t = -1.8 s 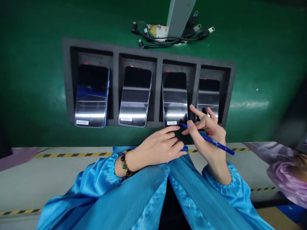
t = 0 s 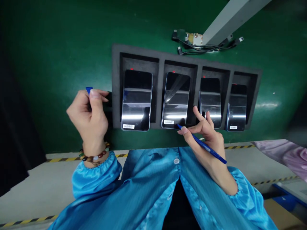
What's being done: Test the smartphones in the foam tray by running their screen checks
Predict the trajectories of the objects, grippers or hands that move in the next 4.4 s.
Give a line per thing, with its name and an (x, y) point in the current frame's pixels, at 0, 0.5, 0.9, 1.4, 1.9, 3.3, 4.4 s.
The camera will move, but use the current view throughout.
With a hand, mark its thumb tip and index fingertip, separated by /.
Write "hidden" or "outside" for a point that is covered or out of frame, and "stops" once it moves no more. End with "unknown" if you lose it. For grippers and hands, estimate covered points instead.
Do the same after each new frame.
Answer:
blue pen: (202, 144) (203, 144) (208, 153) (194, 157) (192, 156) (216, 157) (212, 51)
blue pen cap: (89, 91) (90, 91) (115, 107) (132, 113) (131, 113) (164, 145) (197, 53)
left hand: (95, 91)/(106, 102) (98, 91)/(108, 103) (118, 106)/(118, 119) (135, 113)/(133, 124) (135, 114)/(133, 124) (169, 152)/(171, 141) (204, 58)/(192, 60)
right hand: (183, 132)/(185, 137) (184, 131)/(187, 137) (185, 140)/(191, 140) (174, 141)/(183, 154) (170, 140)/(180, 152) (189, 143)/(204, 159) unknown

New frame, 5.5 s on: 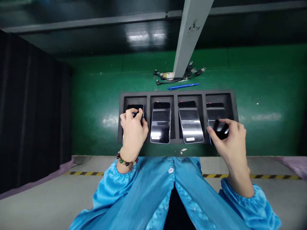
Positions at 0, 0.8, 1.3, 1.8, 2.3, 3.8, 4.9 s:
left hand: (143, 119)/(144, 111) (171, 121)/(169, 109) (170, 118)/(169, 113) (161, 126)/(162, 117) (138, 124)/(140, 119) (163, 83)/(163, 81) (146, 134)/(148, 125)
right hand: (209, 129)/(219, 121) (211, 128)/(223, 117) (183, 129)/(193, 115) (221, 134)/(230, 119) (204, 132)/(195, 125) (165, 83)/(170, 83) (242, 130)/(229, 123)

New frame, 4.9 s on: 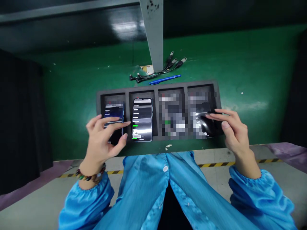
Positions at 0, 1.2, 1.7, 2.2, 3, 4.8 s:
left hand: (125, 134)/(126, 125) (152, 138)/(155, 122) (103, 129)/(102, 118) (91, 131)/(93, 122) (95, 131)/(100, 123) (195, 109)/(195, 105)
right hand: (222, 123)/(210, 116) (211, 114)/(201, 106) (169, 123)/(160, 112) (147, 124)/(140, 114) (142, 135)/(134, 127) (233, 149)/(223, 143)

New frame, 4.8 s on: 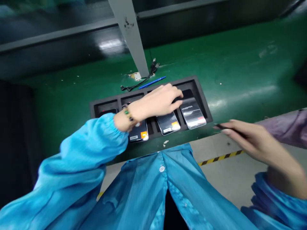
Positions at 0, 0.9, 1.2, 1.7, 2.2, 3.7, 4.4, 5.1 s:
short black USB adapter cable: (230, 131) (205, 131) stops
short black USB adapter cable: hidden hidden hidden hidden (211, 166) (176, 137) (178, 135) (176, 140)
short black USB adapter cable: hidden hidden hidden hidden hidden (137, 143) (137, 144) (142, 152)
left hand: (181, 102)/(181, 100) (191, 89)/(185, 95) (152, 79)/(147, 81) (156, 76)/(152, 76) (199, 171)/(180, 169) (160, 98)/(160, 99) (160, 98)/(160, 98) (150, 150)/(158, 131)
right hand: (219, 129)/(211, 127) (204, 132)/(199, 130) (211, 130)/(211, 123) (186, 98)/(180, 85) (195, 170)/(194, 178) (175, 140)/(178, 141) (176, 138)/(183, 139) (155, 167)/(151, 164)

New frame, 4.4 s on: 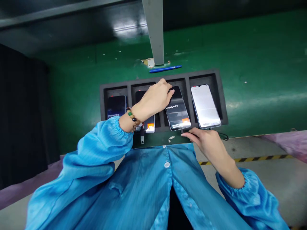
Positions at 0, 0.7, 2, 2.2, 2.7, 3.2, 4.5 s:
short black USB adapter cable: (142, 135) (125, 154) (142, 136) (144, 142) stops
left hand: (173, 91)/(172, 91) (157, 145)/(168, 125) (142, 92)/(144, 96) (144, 99)/(150, 94) (175, 136)/(181, 127) (168, 134)/(173, 127) (171, 131)/(173, 120)
right hand: (184, 136)/(190, 138) (160, 162)/(155, 159) (151, 144)/(155, 140) (211, 138)/(209, 132) (236, 127)/(235, 116) (222, 135)/(222, 125) (217, 128)/(215, 115)

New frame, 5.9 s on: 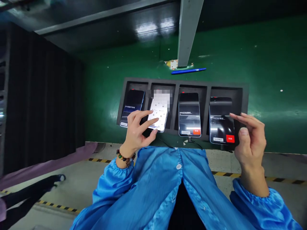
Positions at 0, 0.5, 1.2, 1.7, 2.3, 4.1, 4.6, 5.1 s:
short black USB adapter cable: (226, 148) (226, 148) (223, 151) (229, 168) (145, 139) (150, 139) stops
left hand: (155, 129)/(158, 121) (161, 126)/(163, 114) (118, 108)/(121, 107) (126, 104)/(132, 103) (147, 93)/(149, 98) (129, 102)/(133, 91) (160, 119)/(166, 110) (157, 116)/(163, 106)
right hand: (240, 131)/(237, 118) (248, 132)/(244, 121) (219, 147)/(223, 146) (219, 163)/(217, 155) (147, 142)/(156, 144) (277, 118)/(265, 114) (249, 124)/(238, 116) (212, 127)/(201, 120)

